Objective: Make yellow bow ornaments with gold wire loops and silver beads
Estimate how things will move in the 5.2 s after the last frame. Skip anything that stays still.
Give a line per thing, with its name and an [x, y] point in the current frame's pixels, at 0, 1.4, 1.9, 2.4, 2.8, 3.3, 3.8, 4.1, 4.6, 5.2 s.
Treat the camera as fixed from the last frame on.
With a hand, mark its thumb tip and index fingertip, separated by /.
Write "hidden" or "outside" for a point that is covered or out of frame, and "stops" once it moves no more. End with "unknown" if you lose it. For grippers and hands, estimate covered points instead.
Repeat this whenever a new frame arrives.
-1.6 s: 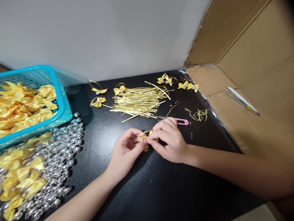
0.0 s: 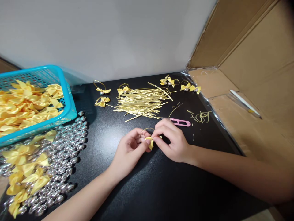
yellow bow ornament with gold loop and silver bead: [149, 141] [148, 137] [148, 137] [149, 138] [148, 137] [150, 138] [154, 140] [153, 144] [150, 139] [142, 145]
left hand: [153, 140]/[149, 140] [154, 141]/[148, 141] [153, 142]/[148, 141] [151, 143]/[147, 140] [152, 142]/[147, 140] [151, 142]/[146, 140] [151, 147]/[152, 146] [146, 148]/[151, 151] [147, 139]/[147, 142] [134, 129]/[133, 132]
right hand: [155, 136]/[154, 140] [153, 138]/[153, 142] [156, 137]/[155, 140] [152, 139]/[151, 142] [154, 136]/[154, 139] [157, 139]/[156, 141] [162, 138]/[159, 134] [156, 149]/[154, 141] [155, 138]/[156, 140] [152, 153]/[151, 140]

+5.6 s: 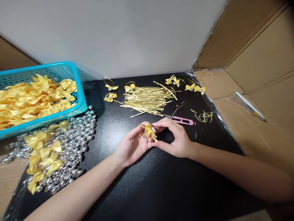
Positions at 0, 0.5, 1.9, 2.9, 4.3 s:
left hand: [145, 125]/[148, 126] [152, 133]/[151, 131] [151, 134]/[150, 136] [150, 130]/[149, 139] [150, 133]/[149, 141]
right hand: [153, 144]/[153, 128] [159, 138]/[154, 136] [159, 134]/[156, 133] [154, 142]/[156, 137] [154, 138]/[156, 124]

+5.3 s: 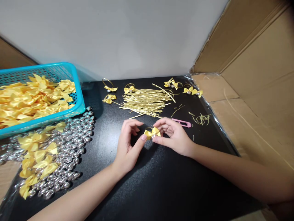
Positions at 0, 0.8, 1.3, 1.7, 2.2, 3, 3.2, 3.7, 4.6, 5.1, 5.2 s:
yellow bow ornament with gold loop and silver bead: [152, 134] [153, 136] [155, 141] [155, 139] [154, 134] [153, 131] [152, 130] [126, 122] [111, 115] [113, 113] [114, 115]
short thin wire piece: hidden hidden hidden hidden hidden hidden [158, 131] [153, 136] stops
left hand: [146, 134]/[145, 130] [148, 138]/[150, 139] [148, 145]/[150, 143] [150, 143]/[153, 137] [147, 135]/[150, 137] [149, 134]/[149, 139] [147, 132]/[148, 137] [124, 123]/[123, 124] [98, 117]/[108, 112] [107, 116]/[112, 116] [106, 116]/[112, 118]
right hand: [152, 142]/[154, 129] [155, 142]/[159, 129] [155, 145]/[155, 142] [156, 142]/[158, 140] [155, 141]/[157, 130] [154, 137]/[158, 128] [159, 130]/[159, 127] [159, 131]/[159, 130] [158, 131]/[159, 131] stops

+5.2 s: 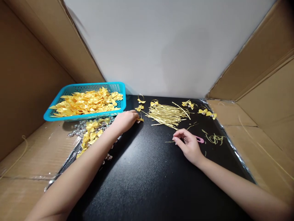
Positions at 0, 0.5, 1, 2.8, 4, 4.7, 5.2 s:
long thin gold thread: [190, 127] [190, 127] [190, 127] [190, 127] [183, 132] [184, 132] [186, 130]
left hand: [136, 119]/[138, 121] [139, 121]/[140, 123] [139, 120]/[139, 119] [98, 147]/[96, 150] unknown
right hand: [173, 137]/[175, 138] [173, 138]/[174, 138] [173, 138]/[174, 138] [200, 115]/[201, 116] [194, 123]/[195, 125] [193, 123]/[194, 126] [195, 122]/[191, 124]

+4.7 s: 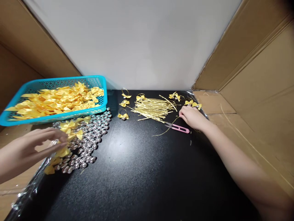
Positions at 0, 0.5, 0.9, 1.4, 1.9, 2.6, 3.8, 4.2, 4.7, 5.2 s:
yellow satin bow: hidden [135, 136] [150, 133] [150, 128] [147, 127] [150, 128] [153, 129] [147, 131] [60, 148] [61, 153]
long thin gold thread: [171, 125] [172, 123] [167, 125] [163, 116] [187, 102] hidden hidden hidden hidden hidden
right hand: [180, 115]/[181, 118] [180, 114]/[177, 116] [168, 128]/[164, 124] [170, 115]/[168, 112] [229, 82]/[229, 81] [157, 132]/[155, 130] [153, 139]/[151, 137] [153, 140]/[151, 139] [151, 146]/[151, 146] [150, 148]/[151, 150]

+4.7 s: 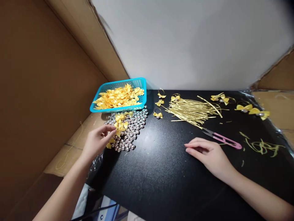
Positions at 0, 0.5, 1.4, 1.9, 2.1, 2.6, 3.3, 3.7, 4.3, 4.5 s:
yellow satin bow: [115, 131] [115, 135] [113, 133] [153, 140] [185, 143] [185, 135] [189, 138] [187, 134] stops
left hand: [118, 131]/[116, 132] [118, 134]/[117, 134] [115, 130]/[114, 129] [152, 139]/[152, 137] [185, 142]/[185, 141] [184, 133]/[187, 132] [189, 144]/[194, 137] [186, 137]/[189, 134] [188, 138]/[190, 134] [189, 139]/[188, 134]
right hand: [186, 150]/[184, 149] [184, 152]/[184, 154] [184, 153]/[183, 156] [186, 151]/[185, 151] [190, 146]/[190, 144] [187, 143]/[186, 141] [188, 142]/[188, 140] [191, 140]/[191, 140] [193, 140]/[191, 140] [194, 141]/[191, 142]

